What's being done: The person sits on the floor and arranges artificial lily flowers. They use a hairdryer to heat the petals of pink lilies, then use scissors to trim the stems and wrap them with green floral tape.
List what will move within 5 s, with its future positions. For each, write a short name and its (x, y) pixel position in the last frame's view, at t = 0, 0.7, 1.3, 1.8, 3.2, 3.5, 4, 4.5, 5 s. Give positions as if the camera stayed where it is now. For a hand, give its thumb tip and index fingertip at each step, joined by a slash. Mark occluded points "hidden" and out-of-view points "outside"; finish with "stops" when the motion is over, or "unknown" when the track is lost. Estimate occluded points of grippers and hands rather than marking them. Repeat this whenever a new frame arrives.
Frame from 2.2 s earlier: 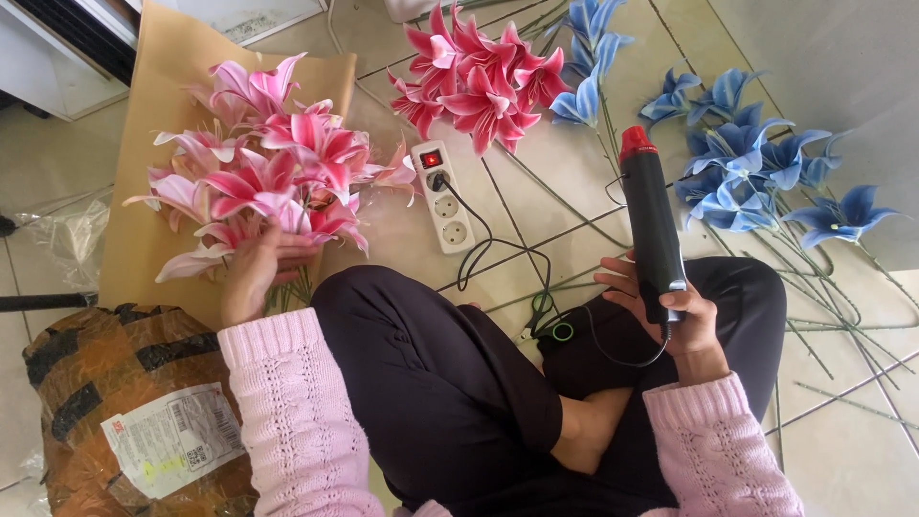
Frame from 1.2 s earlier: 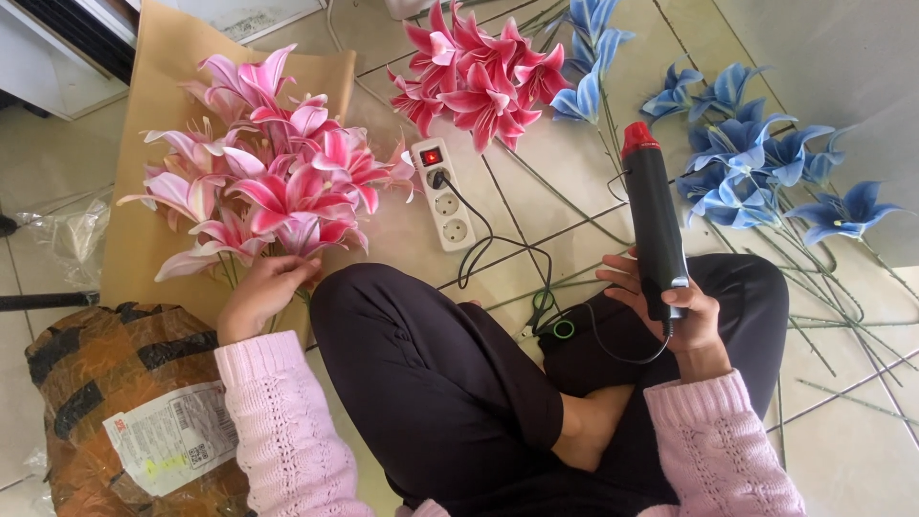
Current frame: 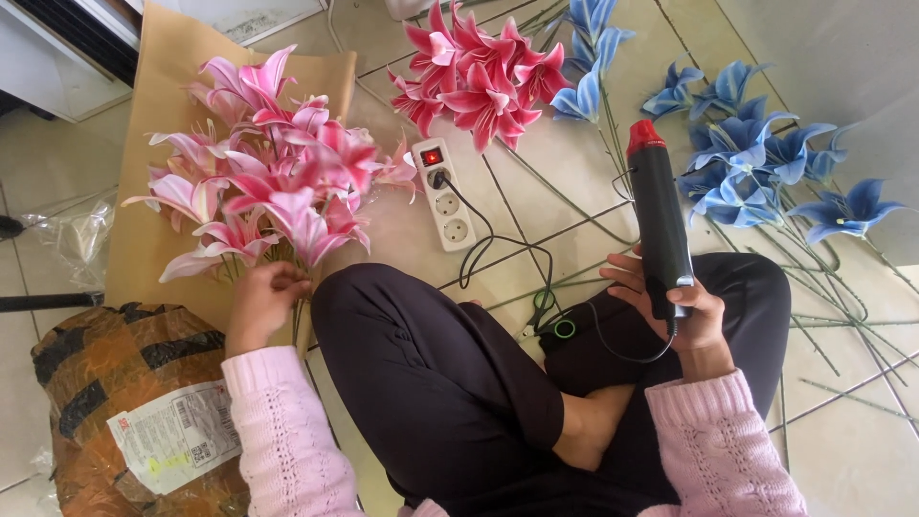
black heat gun with red nozzle: (659, 218) (657, 223) (622, 226) (536, 212) (528, 240) stops
pink lily stem: (294, 180) (214, 169) (202, 171) (201, 163) stops
pink lily with long stem: (485, 101) (485, 101) (485, 101) (485, 101) (485, 101) (485, 101) (462, 122) (432, 109) (687, 80)
bunch of pink lilies: (468, 66) (468, 66) (468, 66) (468, 66) (468, 66) (468, 66) (432, 100) (399, 90) outside
left hand: (308, 288)/(306, 277) (255, 269)/(234, 274) (244, 269)/(234, 274) (511, 240)/(497, 233) (527, 264)/(517, 252) (527, 265)/(518, 251) (535, 275)/(525, 261) (534, 283)/(522, 273) (529, 280)/(518, 269)
right hand: (677, 303)/(636, 247) (675, 307)/(635, 251) (619, 293)/(614, 266) (562, 268)/(567, 223) (565, 42)/(565, 20) (561, 81)/(522, 26) (526, 95)/(517, 82) (523, 87)/(530, 73) (753, 160)/(789, 147)

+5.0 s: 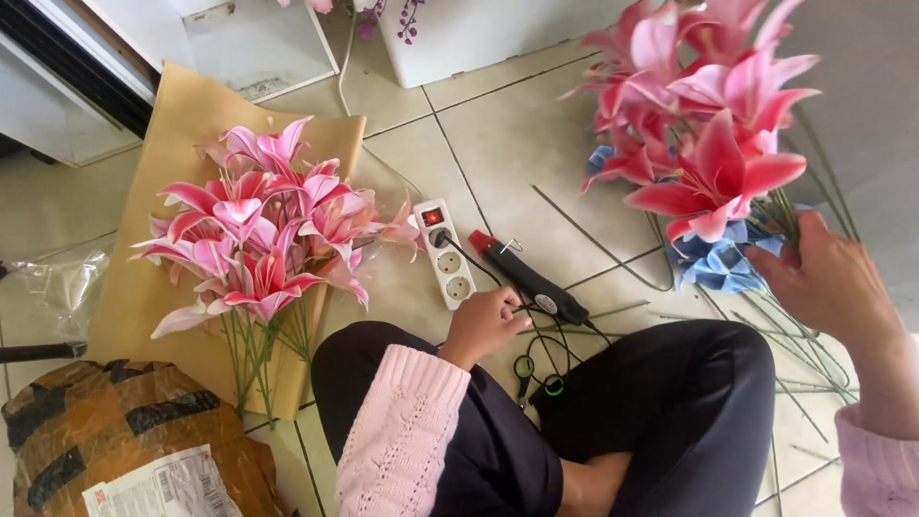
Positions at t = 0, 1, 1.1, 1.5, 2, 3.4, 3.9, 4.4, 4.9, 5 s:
pink lily with long stem: (725, 180) (673, 156) (729, 170) (594, 291) (548, 272) (598, 245) (585, 297) (451, 328) (355, 308) (343, 308)
bunch of pink lilies: (668, 93) (671, 230) stops
left hand: (525, 322)/(515, 309) (466, 309)/(457, 297) (474, 311)/(467, 298) (534, 333)/(535, 337) (567, 274)/(577, 277) (574, 301)/(580, 265) (682, 399)/(663, 396) (651, 407)/(649, 409) (579, 336)/(552, 354) (570, 330)/(550, 349)
right hand: (757, 255)/(792, 250) (724, 235)/(718, 212) (727, 233)/(731, 205) (618, 310)/(630, 283) (677, 299)/(701, 276) (610, 438)/(620, 430) (698, 406)/(689, 402) (658, 407)/(664, 405) (600, 345)/(601, 355) (595, 341)/(599, 348)

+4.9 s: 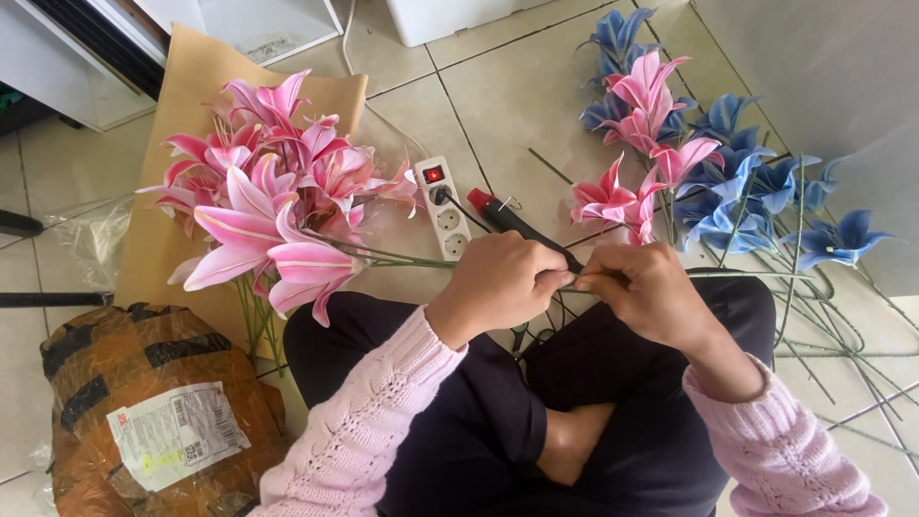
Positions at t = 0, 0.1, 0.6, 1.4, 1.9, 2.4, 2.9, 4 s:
green and black scissors: (528, 336) (528, 336) (528, 336) (528, 336) (528, 336) (508, 315) (517, 262) (515, 284)
pink lily with long stem: (316, 251) (308, 255) (273, 299) (256, 296) (262, 302) (271, 301) (264, 290) (266, 299)
left hand: (558, 271)/(534, 293) (551, 269)/(535, 291) (533, 265)/(544, 264) (517, 246)/(521, 248) (509, 239)/(510, 235) stops
right hand: (584, 281)/(586, 290) (581, 280)/(586, 285) (574, 265)/(585, 270) (559, 264)/(560, 266) (525, 323)/(512, 322) (524, 299)/(513, 295) (554, 254)/(535, 242) (534, 310)/(517, 249)

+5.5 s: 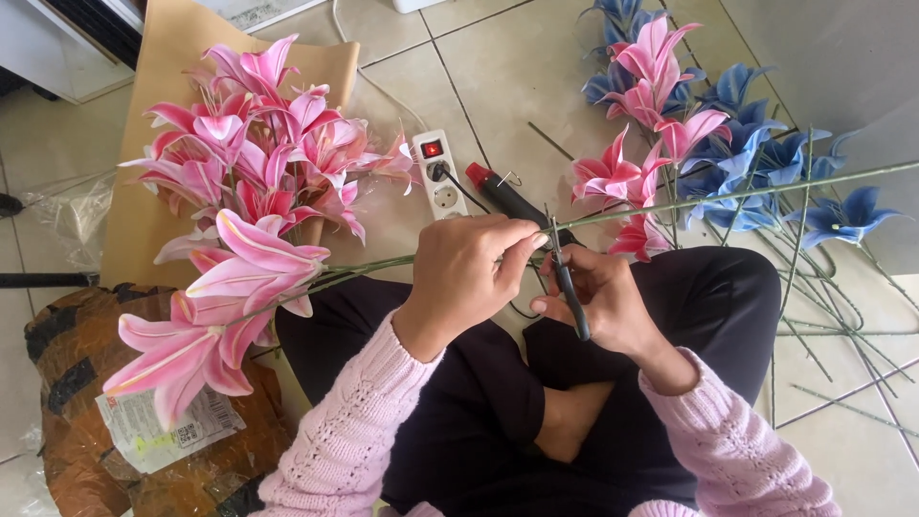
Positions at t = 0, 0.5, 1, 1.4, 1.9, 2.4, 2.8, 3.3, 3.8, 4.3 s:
green and black scissors: (564, 276) (573, 276) (572, 279) (570, 278) (563, 276) (559, 280) (555, 279) (546, 287) stops
pink lily with long stem: (261, 290) (270, 291) (260, 314) (250, 294) (240, 302) (250, 306) (251, 318) (249, 271) (247, 272) (223, 295)
left hand: (529, 232)/(538, 236) (541, 235)/(546, 246) (534, 230)/(544, 237) (529, 236)/(542, 241) (523, 233)/(533, 242) (525, 230)/(529, 246) (519, 226)/(524, 238) (525, 234)/(531, 235) (506, 236)/(523, 237) (530, 271)/(527, 281)
right hand: (532, 308)/(543, 280) (538, 317)/(549, 288) (543, 315)/(548, 299) (540, 318)/(552, 293) (528, 321)/(557, 296) (539, 326)/(541, 304) (524, 318)/(546, 287) (567, 306)/(549, 269) (527, 323)/(524, 318) (566, 275)/(563, 276)

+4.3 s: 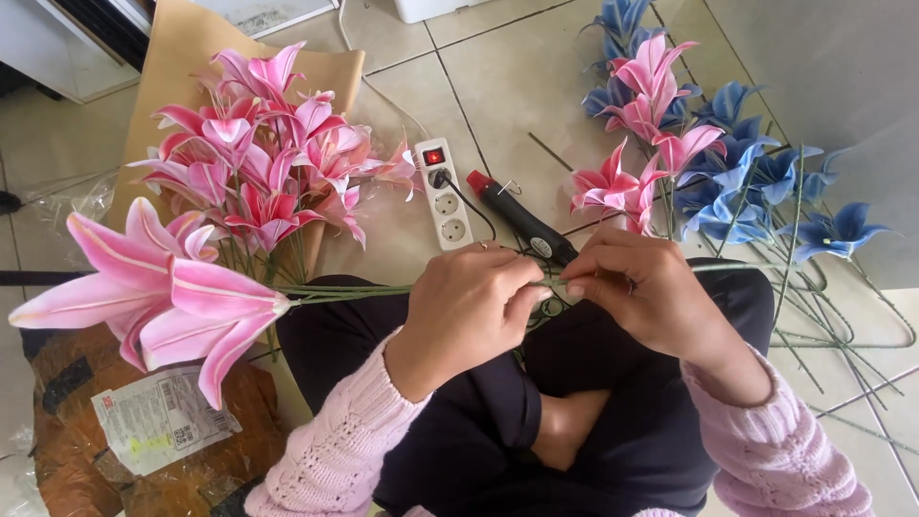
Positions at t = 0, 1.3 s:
pink lily with long stem: (230, 297) (353, 292)
left hand: (535, 279)/(532, 288) (576, 432)/(581, 428)
right hand: (570, 283)/(567, 284) (605, 402)/(619, 401)

